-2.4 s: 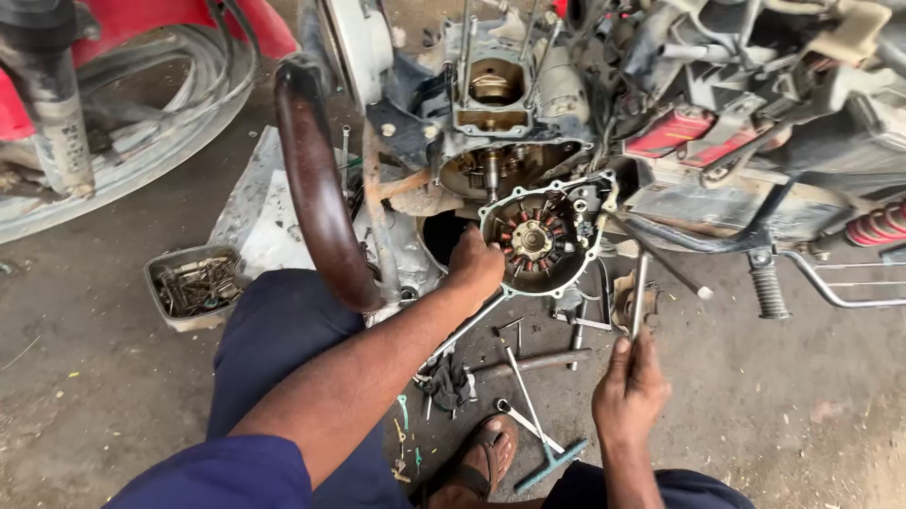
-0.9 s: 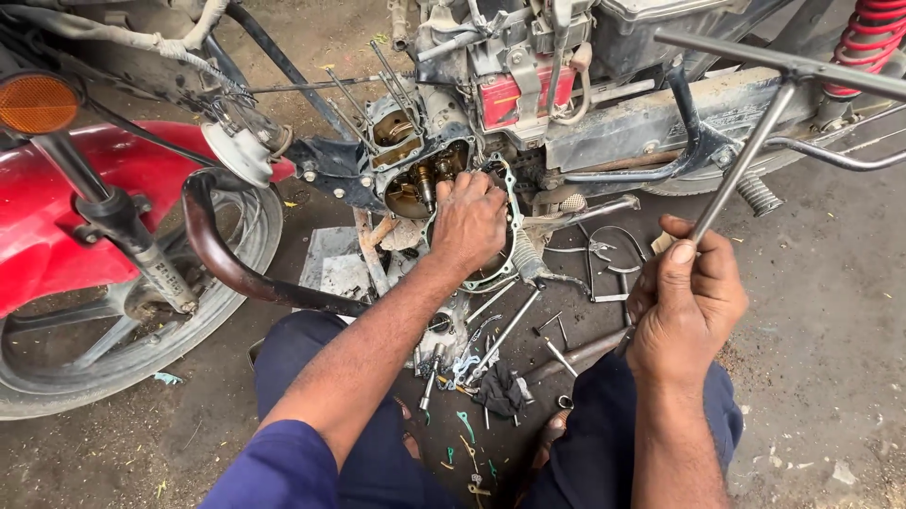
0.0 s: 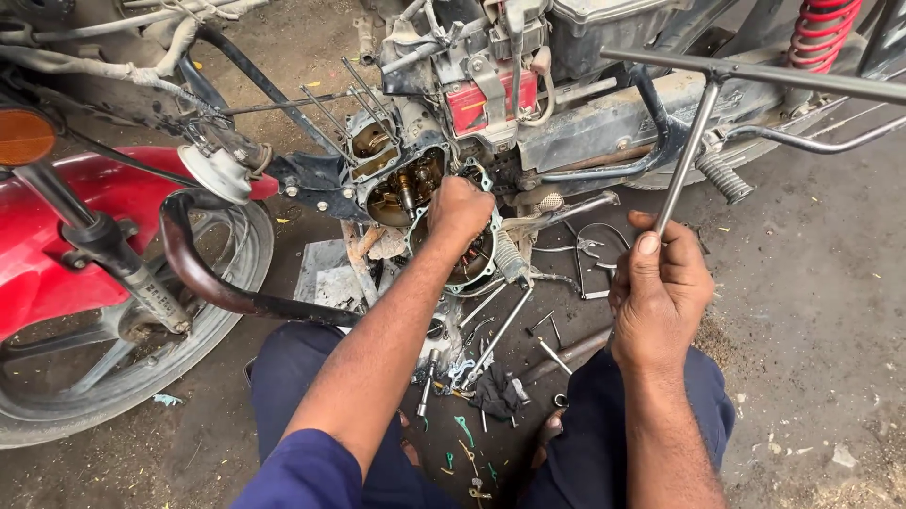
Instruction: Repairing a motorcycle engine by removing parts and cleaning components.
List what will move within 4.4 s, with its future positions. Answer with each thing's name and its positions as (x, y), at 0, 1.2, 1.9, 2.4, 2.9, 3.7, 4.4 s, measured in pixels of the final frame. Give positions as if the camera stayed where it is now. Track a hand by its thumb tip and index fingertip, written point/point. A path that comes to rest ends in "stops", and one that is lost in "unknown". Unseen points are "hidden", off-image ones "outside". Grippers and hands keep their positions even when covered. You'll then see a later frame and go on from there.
steel T-handle socket wrench: (687, 158) (694, 164) (663, 167) (647, 170) (584, 177) (532, 258) (525, 235)
engine side cover with stator coils: (459, 238) (454, 240) (457, 240) (443, 237) (431, 244) (441, 236) (432, 235)
left hand: (480, 206)/(478, 212) (453, 178)/(470, 158) (470, 182)/(470, 174) (526, 368)/(564, 346) (508, 249)/(479, 174) (476, 325)/(426, 263) (422, 259)/(425, 245)
right hand: (645, 233)/(631, 222) (651, 238)/(638, 228) (630, 240)/(618, 230) (619, 244)/(610, 233) (570, 244)/(562, 239) (544, 304)/(552, 289) (533, 279)/(537, 266)

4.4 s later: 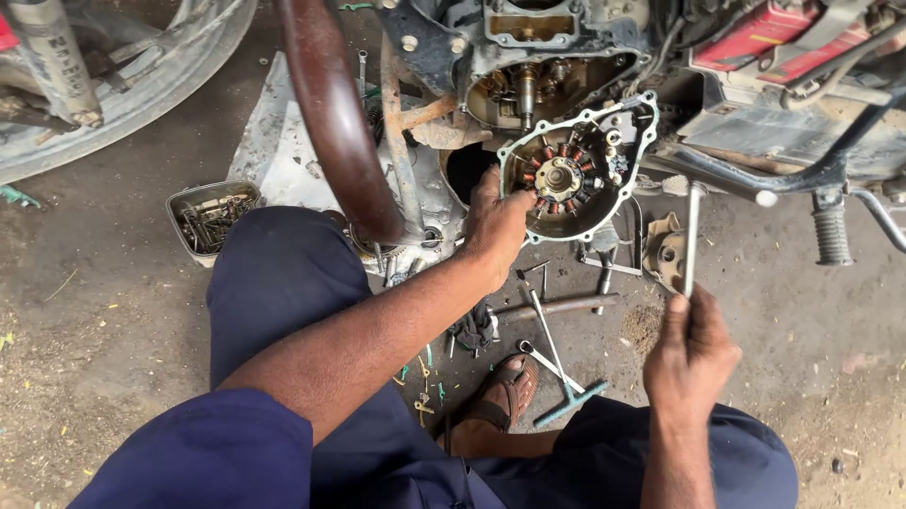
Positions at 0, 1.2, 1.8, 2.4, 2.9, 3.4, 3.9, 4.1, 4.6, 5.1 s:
steel T-handle socket wrench: (692, 240) (723, 252) (729, 244) (710, 280) (693, 278) (710, 242) (726, 245) (724, 247) (727, 244) (711, 263)
left hand: (528, 194)/(525, 171) (525, 191)/(511, 164) (513, 179)/(504, 164) (509, 192)/(513, 175) (506, 196)/(513, 183) (507, 199)/(512, 187) (508, 209)/(509, 188) (508, 208)/(509, 185) (509, 207)/(511, 187) (512, 202)/(514, 188)
right hand: (677, 298)/(680, 281) (690, 304)/(691, 283) (696, 299)/(692, 280) (675, 337)/(680, 319) (671, 329)/(677, 314) (683, 301)/(687, 282) (688, 302)/(692, 280) (687, 305)/(690, 282) (687, 301)/(695, 279) (678, 315)/(687, 296)

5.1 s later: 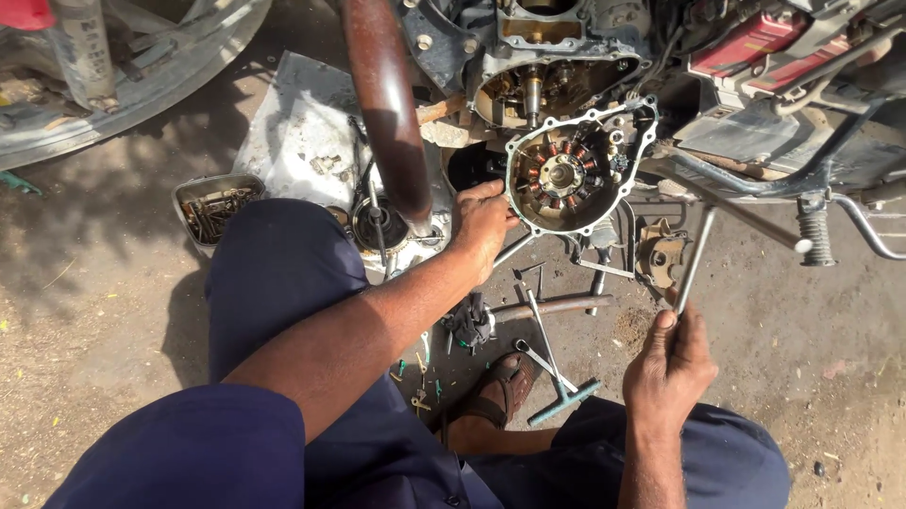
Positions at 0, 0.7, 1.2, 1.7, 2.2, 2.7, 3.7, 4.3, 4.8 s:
steel T-handle socket wrench: (694, 262) (680, 278) (664, 286) (695, 209) (685, 179) (671, 186) (558, 258) (567, 271) (700, 356)
engine side cover with stator coils: (571, 171) (576, 174) (575, 173) (575, 173) (583, 177) (581, 177) (586, 177) (590, 177) (569, 193)
left hand: (507, 201)/(509, 188) (509, 196)/(507, 184) (509, 195)/(524, 190) (518, 194)/(508, 185) (523, 198)/(522, 192) (522, 198)/(514, 187) (506, 187)/(514, 189) (492, 176)/(513, 188) (534, 211)/(521, 200)
right hand: (662, 310)/(670, 293) (656, 331)/(664, 311) (649, 341)/(660, 323) (670, 274)/(678, 260) (654, 244)/(666, 221) (644, 250)/(654, 223) (562, 318)/(574, 295) (563, 329)/(578, 301) (667, 397)/(656, 374)

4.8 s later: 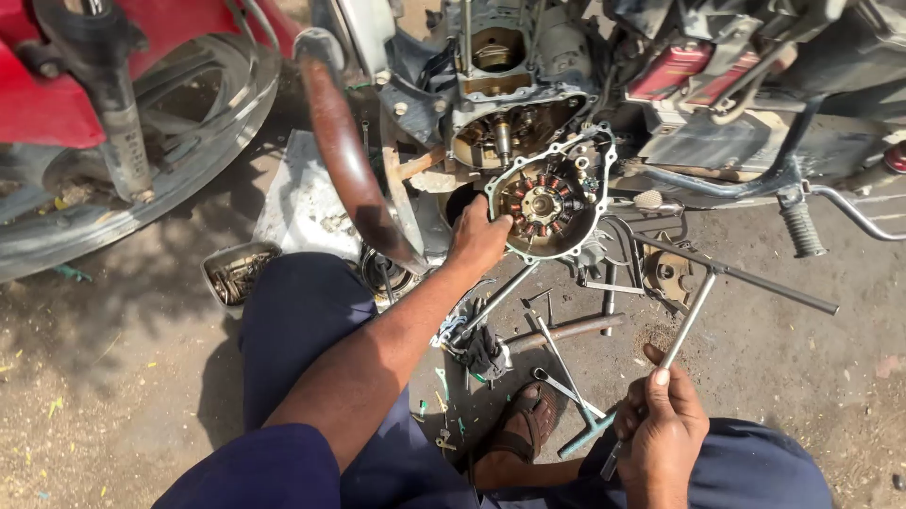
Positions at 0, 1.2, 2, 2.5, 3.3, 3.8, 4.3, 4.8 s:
steel T-handle socket wrench: (684, 328) (605, 385) (627, 394) (650, 401) (646, 399) (586, 356) (556, 375) (556, 375)
engine side cover with stator coils: (549, 199) (628, 206) (621, 212) stops
dark cleaning rag: (486, 353) (486, 353) (486, 353) (486, 353) (486, 353) (471, 352) (456, 350) (453, 341)
left hand: (515, 220)/(502, 212) (623, 268)/(611, 272) (597, 162)/(570, 165) (591, 153)/(568, 157) (530, 292)/(521, 300) (507, 377)/(506, 367) (425, 330)/(418, 318) (402, 354)/(403, 342)
right hand: (659, 371)/(648, 352) (597, 404)/(580, 390) (619, 408)/(599, 397) (639, 419)/(615, 404) (633, 417)/(615, 407) (585, 352)/(583, 349) (453, 363)/(458, 338) (430, 377)/(441, 360)

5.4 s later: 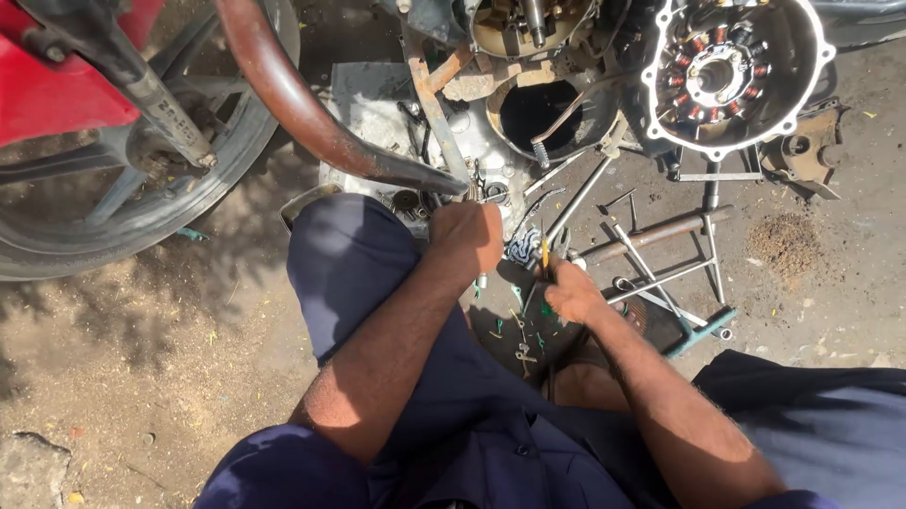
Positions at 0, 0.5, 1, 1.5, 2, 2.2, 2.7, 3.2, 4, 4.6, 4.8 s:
green-handled screwdriver with yellow shaft: (545, 257) (577, 126) (578, 87) (576, 91) (574, 100) (576, 118) (595, 176) (596, 178) (603, 147) (604, 100) (595, 96)
left hand: (486, 236)/(484, 235) (498, 244)/(490, 248) (497, 264)/(493, 258) (500, 265)/(493, 254) (500, 264)/(493, 254) (500, 235)/(502, 218) (542, 85)/(552, 66) (597, 35)/outside (582, 22)/(597, 2) (573, 45)/(601, 1) (573, 44)/(601, 1)
right hand: (549, 288)/(543, 271) (580, 137)/(575, 110) (584, 102)/(569, 82) (579, 109)/(575, 93) (580, 118)/(573, 107) (587, 134)/(568, 126) (603, 185)/(589, 170) (601, 194)/(590, 177) (605, 159)/(596, 142) (605, 116)/(593, 100) (598, 112)/(583, 97)

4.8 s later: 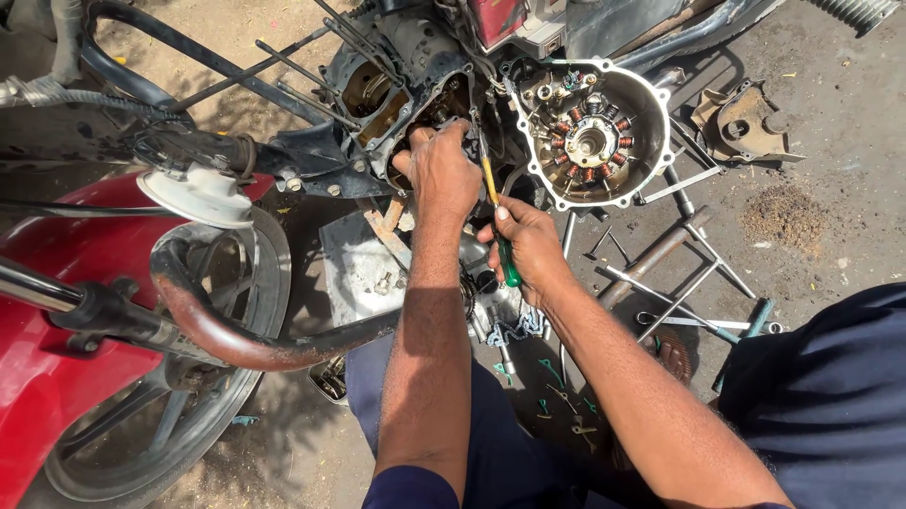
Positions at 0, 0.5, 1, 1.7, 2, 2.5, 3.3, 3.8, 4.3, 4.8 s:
green-handled screwdriver with yellow shaft: (493, 195) (496, 197) (496, 191) (493, 186) (493, 187) (491, 186) (490, 176) (502, 194) (507, 191) (493, 194)
left hand: (458, 164)/(464, 127) (459, 143)/(459, 129) (458, 144)/(461, 125) (460, 152)/(464, 126) (459, 150)/(463, 122) (463, 153)/(461, 126) (462, 149)/(464, 132) (456, 148)/(462, 140) (461, 150)/(465, 133) (464, 148)/(461, 123)
right hand: (499, 209)/(487, 197) (501, 211)/(492, 196) (498, 204)/(488, 192) (497, 204)/(491, 186) (495, 209)/(490, 189) (493, 204)/(487, 190) (487, 196)/(483, 178) (502, 212)/(505, 191) (503, 203)/(499, 195) (493, 212)/(489, 193)

